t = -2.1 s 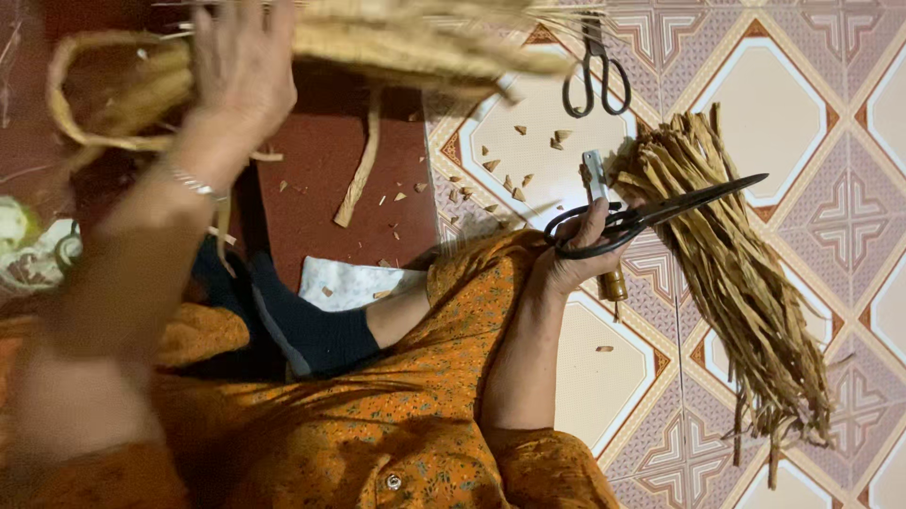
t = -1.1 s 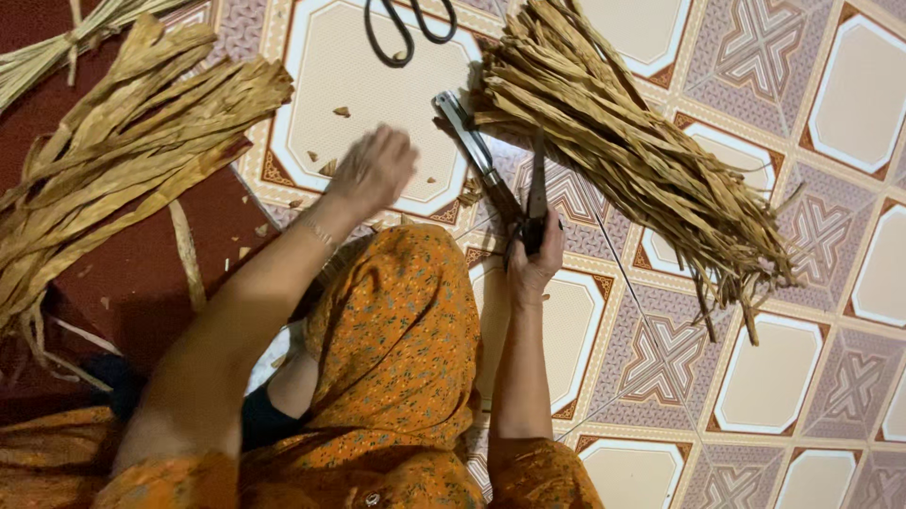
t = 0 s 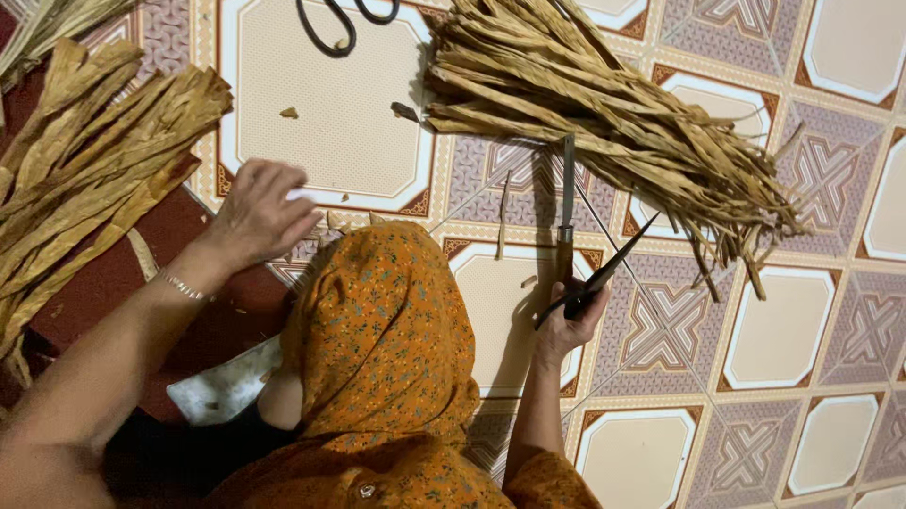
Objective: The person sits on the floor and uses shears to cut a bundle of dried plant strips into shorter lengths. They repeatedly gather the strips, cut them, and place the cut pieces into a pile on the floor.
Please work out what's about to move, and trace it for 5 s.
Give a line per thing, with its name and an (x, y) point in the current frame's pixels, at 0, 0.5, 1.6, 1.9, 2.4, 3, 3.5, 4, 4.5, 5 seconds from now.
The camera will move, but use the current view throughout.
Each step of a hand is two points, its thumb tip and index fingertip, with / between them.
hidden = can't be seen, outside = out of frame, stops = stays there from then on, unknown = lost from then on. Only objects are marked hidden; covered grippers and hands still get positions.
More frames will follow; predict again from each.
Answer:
large black shears: (595, 280) (610, 243) (470, 133) (327, 99) (353, 13) (262, 11) (214, 41) outside (268, 10) (169, 158)
knife with wooden handle: (566, 226) (599, 178) (586, 147) stops
left hand: (324, 214)/(314, 200) (388, 198)/(388, 169) (249, 248)/(246, 236) (175, 150)/(180, 152) (372, 148)/(327, 87) (159, 314)/(144, 310) (250, 281)/(238, 261) (124, 277)/(119, 272) (192, 114)/(177, 101) (36, 110)/(52, 108)
right hand: (560, 285)/(599, 279) (577, 250)/(621, 241) (459, 166)/(478, 137) (352, 148)/(351, 98) (305, 57)/(337, 23) (243, 68)/(263, 31) (213, 89)/(217, 39) (233, 38)/(255, 22) (256, 47)/(255, 47) (172, 184)/(156, 128)

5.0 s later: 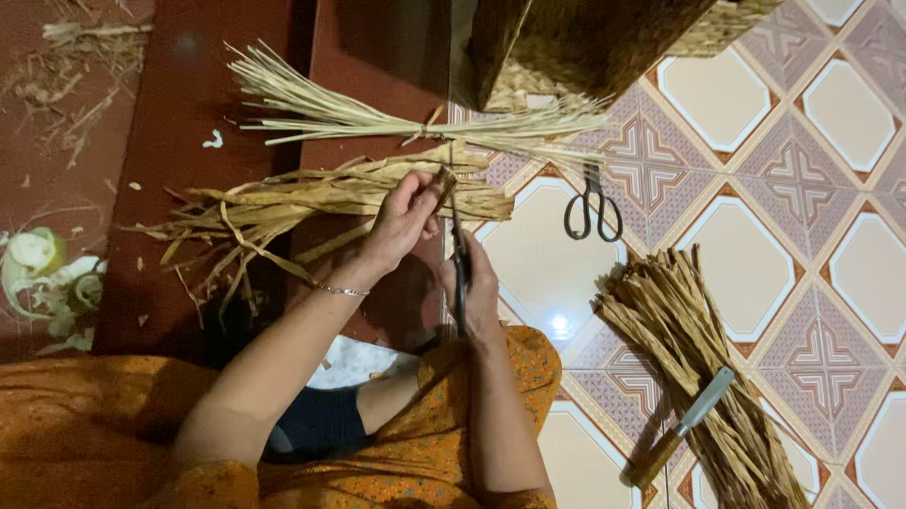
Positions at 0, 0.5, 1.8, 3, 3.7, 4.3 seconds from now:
large black shears: (459, 247) (455, 243) (560, 249) (472, 248) (543, 241) (534, 242)
handful of dried strips: (418, 198) (418, 201) (433, 217) (418, 203) (177, 166) (416, 174)
left hand: (436, 190)/(437, 192) (439, 196)/(439, 200) (475, 215)/(473, 215) (456, 203)/(452, 207) (218, 144)/(223, 156) (442, 177)/(450, 171)
right hand: (449, 260)/(466, 231) (436, 263)/(462, 236) (558, 253)/(537, 244) (458, 259)/(476, 234) (542, 247)/(516, 245) (532, 248)/(512, 245)

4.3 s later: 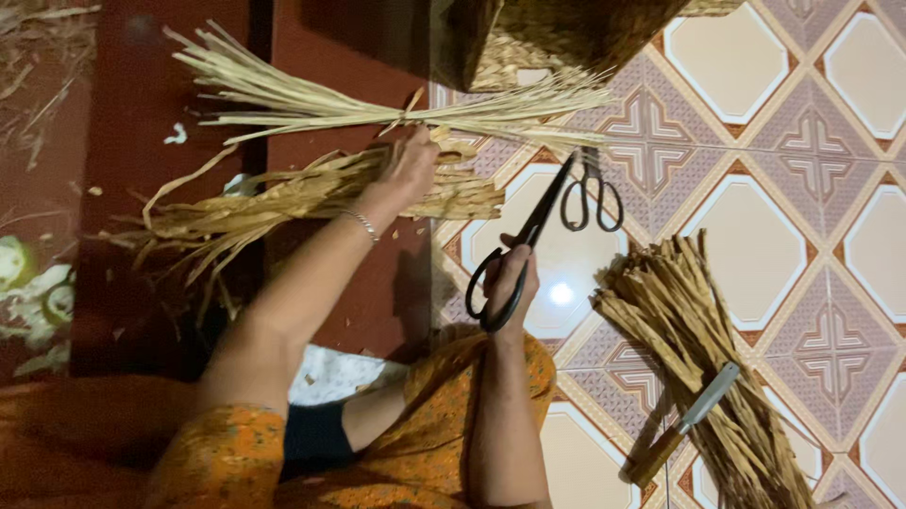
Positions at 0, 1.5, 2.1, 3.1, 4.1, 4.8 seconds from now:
large black shears: (527, 238) (433, 244) (501, 243) (470, 239) (475, 242) (539, 240)
handful of dried strips: (396, 163) (366, 208) (340, 172) (391, 163) (379, 197) (393, 240)
left hand: (425, 164)/(434, 157) (409, 191)/(422, 176) (372, 150)/(368, 161) (428, 158)/(417, 167) (416, 193)/(413, 189) (441, 238)/(447, 232)
right hand: (524, 246)/(502, 240) (416, 270)/(446, 236) (492, 256)/(477, 243) (456, 249)/(469, 234) (470, 247)/(463, 240) (525, 248)/(512, 238)

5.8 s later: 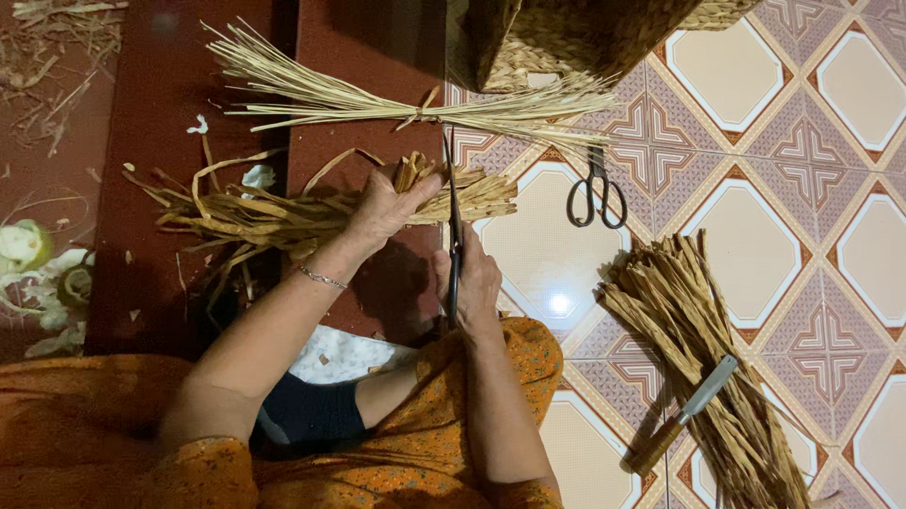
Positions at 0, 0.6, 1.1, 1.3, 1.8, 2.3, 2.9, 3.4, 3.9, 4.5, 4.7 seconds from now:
large black shears: (454, 230) (471, 235) (559, 237) (548, 231) (479, 229) (463, 228) (458, 227) (458, 231) (575, 253) (565, 246) (561, 245)
handful of dried strips: (394, 188) (388, 182) (417, 186) (413, 193) (398, 177) (400, 190) (397, 185) (399, 190) (422, 186) (434, 210) (435, 218)
left hand: (436, 181)/(429, 187) (422, 171)/(421, 176) (438, 182)/(452, 182) (439, 180)/(446, 181) (438, 182)/(425, 177) (444, 187)/(429, 193) (439, 179)/(427, 192) (440, 185)/(422, 198) (464, 189)/(455, 180) (493, 216)/(485, 219) (480, 224)/(481, 222)
right hand: (437, 250)/(464, 221) (464, 245)/(465, 235) (554, 246)/(532, 233) (546, 243)/(523, 232) (475, 237)/(473, 227) (455, 242)/(460, 224) (451, 250)/(456, 223) (446, 250)/(461, 229) (583, 258)/(554, 239) (565, 254)/(540, 240) (563, 251)/(538, 240)

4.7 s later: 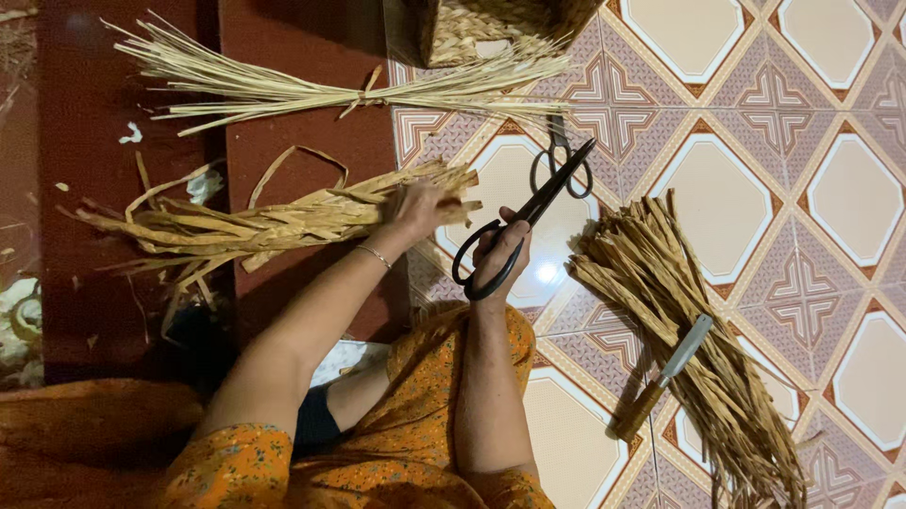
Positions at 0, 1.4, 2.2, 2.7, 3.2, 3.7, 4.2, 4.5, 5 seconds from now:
large black shears: (524, 216) (415, 210) (493, 210) (548, 227) (453, 204) (433, 210) (408, 217) stops
handful of dried strips: (396, 202) (354, 172) (348, 176) (373, 241) (357, 186) (351, 189) (341, 185) stops
left hand: (445, 203)/(445, 201) (399, 164)/(352, 156) (395, 168)/(379, 150) (406, 240)/(413, 250) (392, 180)/(385, 173) (394, 180)/(389, 175) (392, 168)/(373, 172) (387, 172)/(374, 178) (388, 176)/(380, 178)
right hand: (525, 223)/(501, 213) (405, 223)/(420, 200) (494, 213)/(472, 207) (558, 225)/(527, 215) (451, 218)/(448, 208) (419, 225)/(435, 205) (397, 235)/(417, 213) (395, 233)/(411, 212) (398, 232)/(409, 209)

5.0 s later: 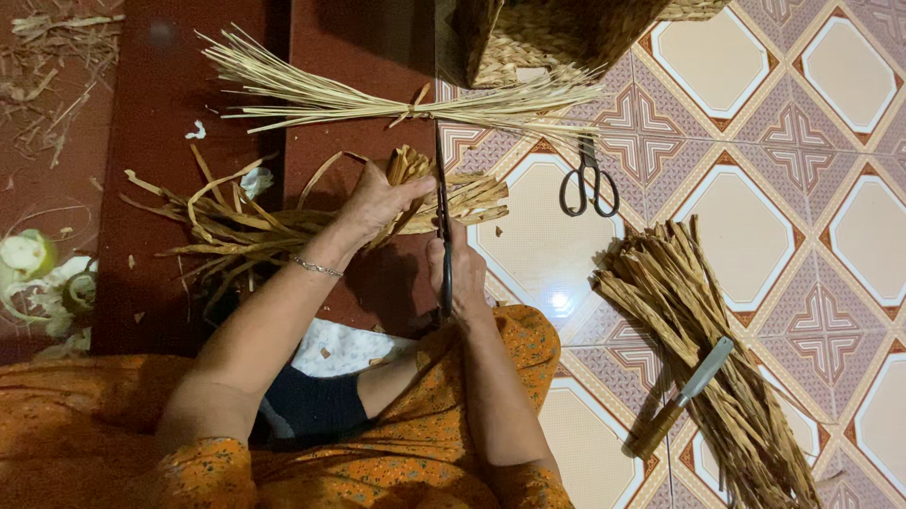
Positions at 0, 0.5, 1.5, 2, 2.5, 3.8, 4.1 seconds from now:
large black shears: (443, 222) (438, 227) (440, 235) (403, 240) (416, 240) (446, 241) (447, 241)
handful of dried strips: (385, 192) (378, 192) (344, 171) (35, 195) hidden (192, 217) (178, 269)
left hand: (431, 184)/(423, 185) (421, 176)/(415, 185) (383, 144)/(380, 149) (98, 90)/(105, 109) unknown
right hand: (436, 237)/(446, 217) (426, 243)/(449, 213) (424, 233)/(440, 221) (388, 248)/(408, 211) (401, 241)/(418, 211) (431, 238)/(442, 231) (432, 235)/(443, 228)

